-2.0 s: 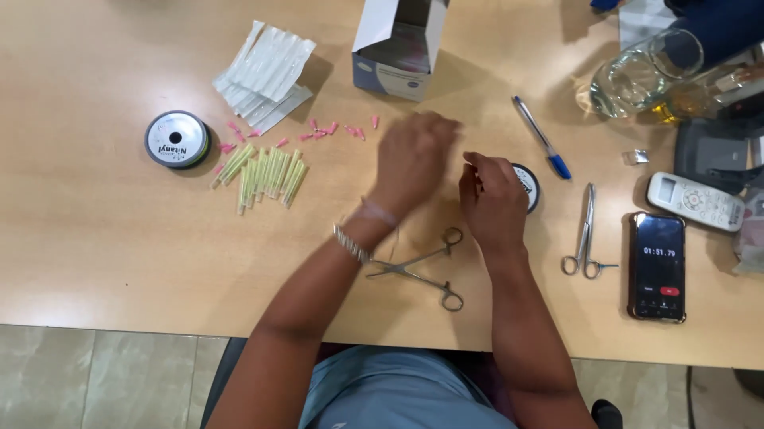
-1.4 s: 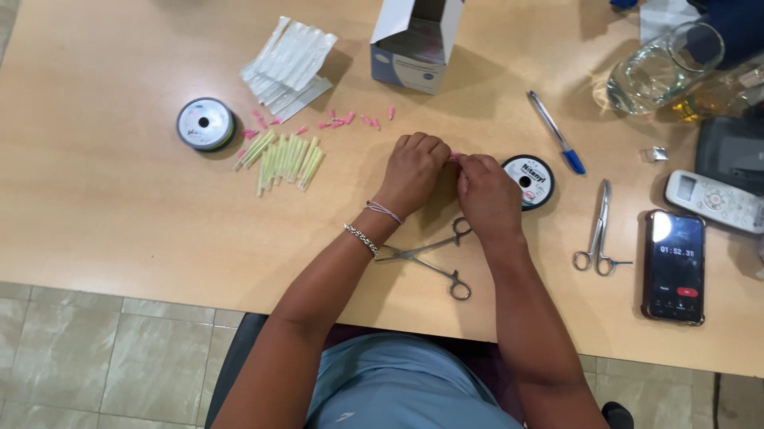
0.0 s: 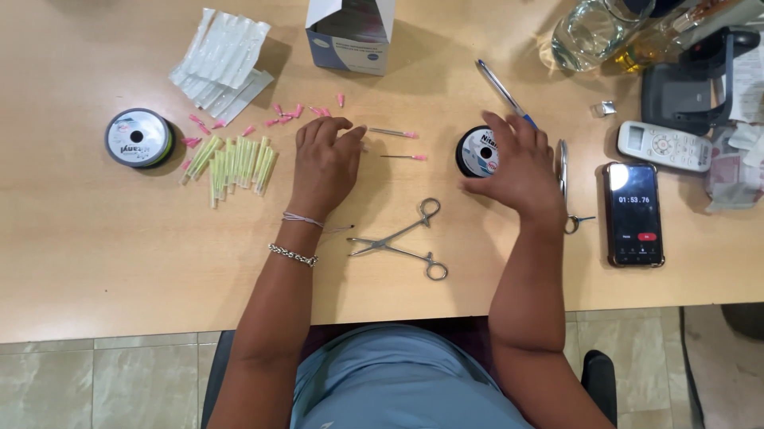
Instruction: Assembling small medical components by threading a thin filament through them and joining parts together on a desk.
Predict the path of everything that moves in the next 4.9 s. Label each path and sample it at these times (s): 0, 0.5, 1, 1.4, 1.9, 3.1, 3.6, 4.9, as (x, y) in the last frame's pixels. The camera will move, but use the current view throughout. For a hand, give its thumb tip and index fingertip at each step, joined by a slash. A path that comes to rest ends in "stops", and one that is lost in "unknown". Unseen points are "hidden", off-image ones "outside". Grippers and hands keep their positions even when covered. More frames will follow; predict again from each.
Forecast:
black spool of nylon line: (482, 151) (447, 139) (438, 152) (482, 132) (483, 152) (451, 230) (466, 192) (483, 173)
clear plastic needle cap: (363, 144) (346, 140) stops
thin clear nylon filament: hidden hidden (403, 160) (413, 149) (384, 135) hidden hidden (460, 151)
left hand: (357, 142)/(363, 130) (419, 171)/(409, 135) (392, 158)/(398, 153) (374, 151)/(378, 158) (319, 136)/(321, 134) unknown
right hand: (464, 182)/(484, 119) (435, 179)/(461, 96) (443, 146)/(456, 110) (500, 116)/(507, 94) (507, 115)/(493, 104) (435, 201)/(423, 202) (455, 162)/(445, 164) (463, 154)/(462, 149)

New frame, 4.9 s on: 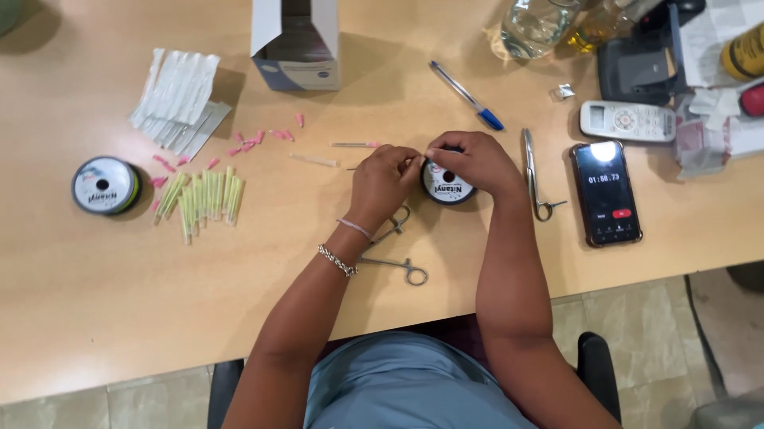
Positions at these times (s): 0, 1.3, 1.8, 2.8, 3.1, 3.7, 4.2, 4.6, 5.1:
steel scissors: (531, 179) (536, 167) (431, 190) (526, 196) (518, 200) stops
hypodermic needle: (353, 169) (353, 169) (353, 169) (353, 169) (353, 169) (353, 169) (342, 166) (334, 164) (331, 166)
pink plastic needle hub: (384, 170) (384, 170) (384, 170) (384, 170) (384, 170) (384, 170) (349, 157) (320, 146) (315, 151)
thin clear nylon filament: (425, 157) hidden (414, 155) hidden hidden hidden hidden (375, 176) (366, 181)
left hand: (421, 161)/(419, 158) (403, 156)/(403, 153) (405, 155)/(404, 152) (344, 148)/(346, 141) (372, 172)/(373, 168) (360, 152)/(354, 145) (365, 152)/(369, 142) (319, 151)/(323, 141) (315, 153)/(316, 152)
right hand: (427, 160)/(426, 155) (529, 206)/(545, 202) (426, 194)/(429, 217) (517, 233)/(543, 224) (506, 193)/(521, 188) (437, 129)/(434, 124) (500, 108)/(498, 106) (378, 173)/(383, 169) (375, 178)/(376, 179)

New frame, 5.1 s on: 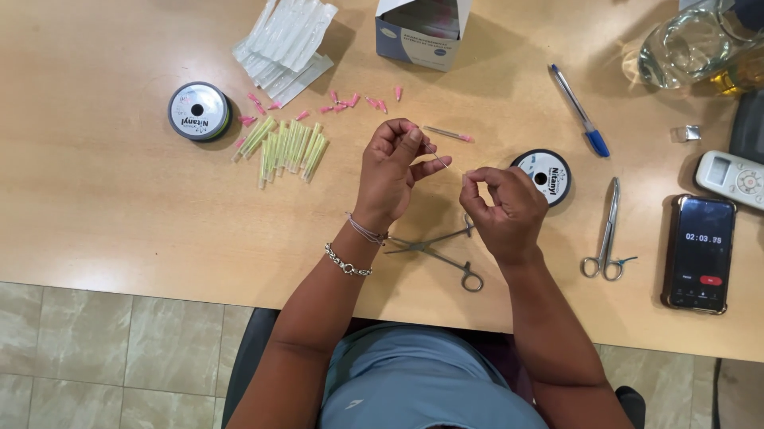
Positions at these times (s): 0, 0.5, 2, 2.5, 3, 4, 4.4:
hypodermic needle: (425, 148) (433, 152) (437, 152) (431, 151) (432, 152) (458, 185) (464, 202)
pink plastic needle hub: (412, 129) (409, 131) (413, 132) (410, 132) (412, 134) (458, 163) (466, 175)
thin clear nylon filament: (461, 174) (457, 174) (449, 163) (448, 168) (447, 172) hidden hidden
left hand: (413, 131)/(413, 129) (412, 134)/(414, 121) (417, 135)/(417, 124) (407, 132)/(407, 114) (412, 133)/(406, 108) (456, 164)/(459, 148) (466, 180)/(472, 168)
right hand: (470, 173)/(473, 175) (468, 174)/(467, 178) (454, 171)/(458, 168) (445, 185)/(478, 161) (453, 175)/(471, 169) (481, 166)/(483, 152) (601, 132)/(595, 139)

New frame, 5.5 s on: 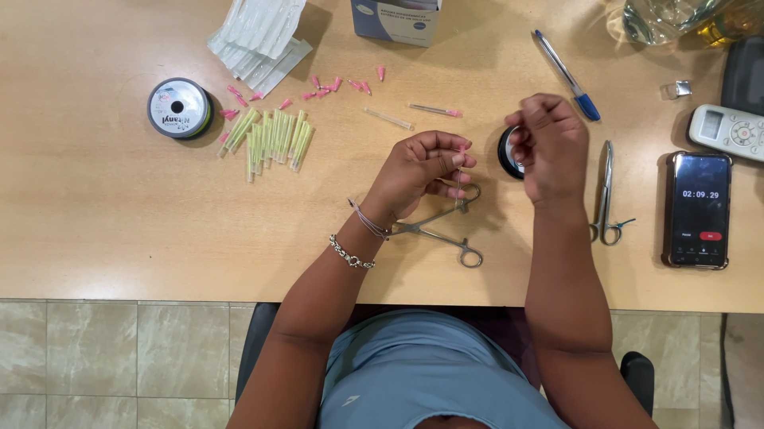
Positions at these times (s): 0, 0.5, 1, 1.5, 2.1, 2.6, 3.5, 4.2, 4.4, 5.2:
steel clamp forceps: (434, 228) (434, 228) (434, 228) (434, 228) (434, 228) (433, 237) (412, 141) (420, 140) stops
hypodermic needle: (460, 179) (459, 178) (459, 180) (460, 180) (394, 108) (404, 96) (419, 94) (428, 92) stops
pink plastic needle hub: (462, 150) (462, 151) (464, 152) (463, 151) (371, 102) (377, 100) (393, 97) (399, 99) (402, 99) (404, 104)
left hand: (461, 158)/(466, 145) (461, 157)/(466, 144) (463, 159)/(469, 147) (464, 159)/(469, 146) (373, 106)/(372, 97) (374, 104)/(371, 97) (386, 102)/(383, 98) (393, 105)/(397, 99) (395, 105)/(399, 99) (397, 107)/(402, 105)
right hand: (526, 99)/(530, 105) (488, 129)/(512, 114) (484, 125)/(513, 106) (491, 119)/(522, 100) (480, 266)/(479, 231) (476, 256)/(460, 220) (388, 193)/(407, 185) (395, 192)/(419, 189) (398, 191)/(421, 190) (401, 191)/(427, 193)

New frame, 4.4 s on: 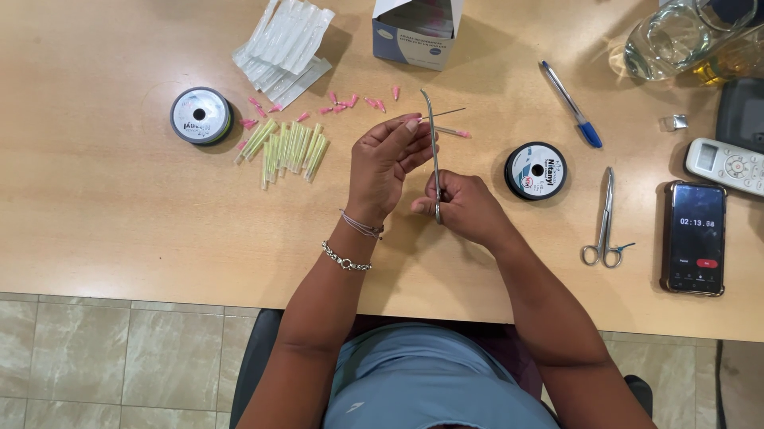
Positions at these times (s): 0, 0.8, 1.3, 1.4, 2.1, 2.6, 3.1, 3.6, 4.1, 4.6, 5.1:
steel clamp forceps: (436, 156) (435, 161) (435, 159) (433, 158) (431, 162) (434, 167) (454, 201) (436, 240) (435, 234) stops
hypodermic needle: (446, 112) (445, 115) (444, 112) (442, 113) (437, 118) (442, 123) (415, 93) (435, 108) (468, 126) (469, 137) (479, 141)
pink plastic needle hub: (420, 118) (421, 122) (420, 120) (419, 121) (414, 124) (418, 130) (397, 112) (412, 121) (446, 144) stops
left hand: (414, 123)/(417, 118) (415, 126)/(419, 124) (416, 122)/(421, 123) (413, 122)/(420, 124) (410, 124)/(416, 127) (412, 126)/(419, 128) (388, 116)/(400, 111) (400, 124)/(415, 121) (437, 140)/(445, 142) (445, 142)/(447, 146) (440, 138)/(445, 138)
right hand: (411, 205)/(433, 205) (413, 205)/(438, 209) (414, 200)/(438, 208) (413, 200)/(436, 208) (416, 206)/(431, 216) (417, 218)/(435, 218) (443, 254)/(467, 202) (462, 262)/(463, 213) (461, 144)/(458, 137) (475, 139)/(464, 131) (464, 144)/(466, 141)

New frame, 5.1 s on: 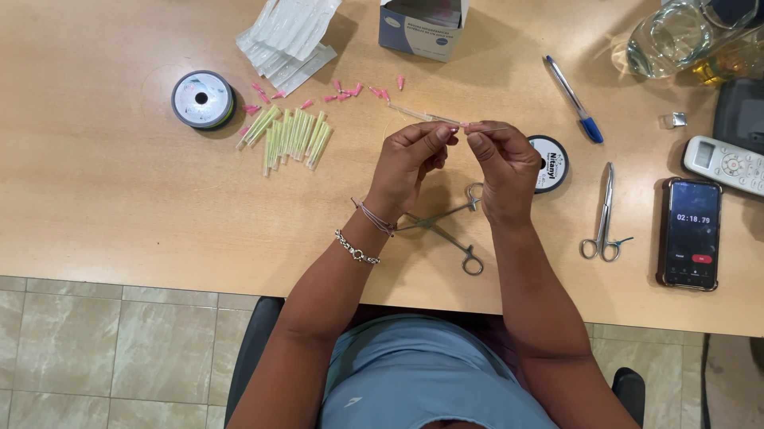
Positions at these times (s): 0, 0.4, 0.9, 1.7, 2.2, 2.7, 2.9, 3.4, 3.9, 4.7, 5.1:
hypodermic needle: (487, 130) (492, 127) (494, 129) (606, 120) (672, 114) (519, 130) (460, 136) (449, 141) (438, 146) (449, 159) (449, 161)
thin clear nylon filament: (462, 131) (465, 131) (469, 133) hidden hidden hidden hidden hidden hidden (471, 75) (477, 69)
left hand: (448, 126)/(453, 126) (455, 129)/(457, 124) (457, 135)/(460, 129) (450, 129)/(453, 124) (151, 57)/(150, 53) (303, 84)/(315, 91) (361, 64)/(359, 62) (458, 147)/(444, 152) (439, 155)/(439, 149) (447, 166)/(449, 161) (448, 168)/(450, 162)
right hand: (472, 133)/(474, 130) (478, 130)/(479, 128) (482, 131)/(483, 129) (536, 107)/(528, 114) (674, 119)/(676, 107) (481, 130)/(483, 128) (470, 139)/(473, 139) (456, 147)/(466, 151) (483, 128)/(480, 127) (461, 135)/(452, 139) (457, 139)/(454, 144)

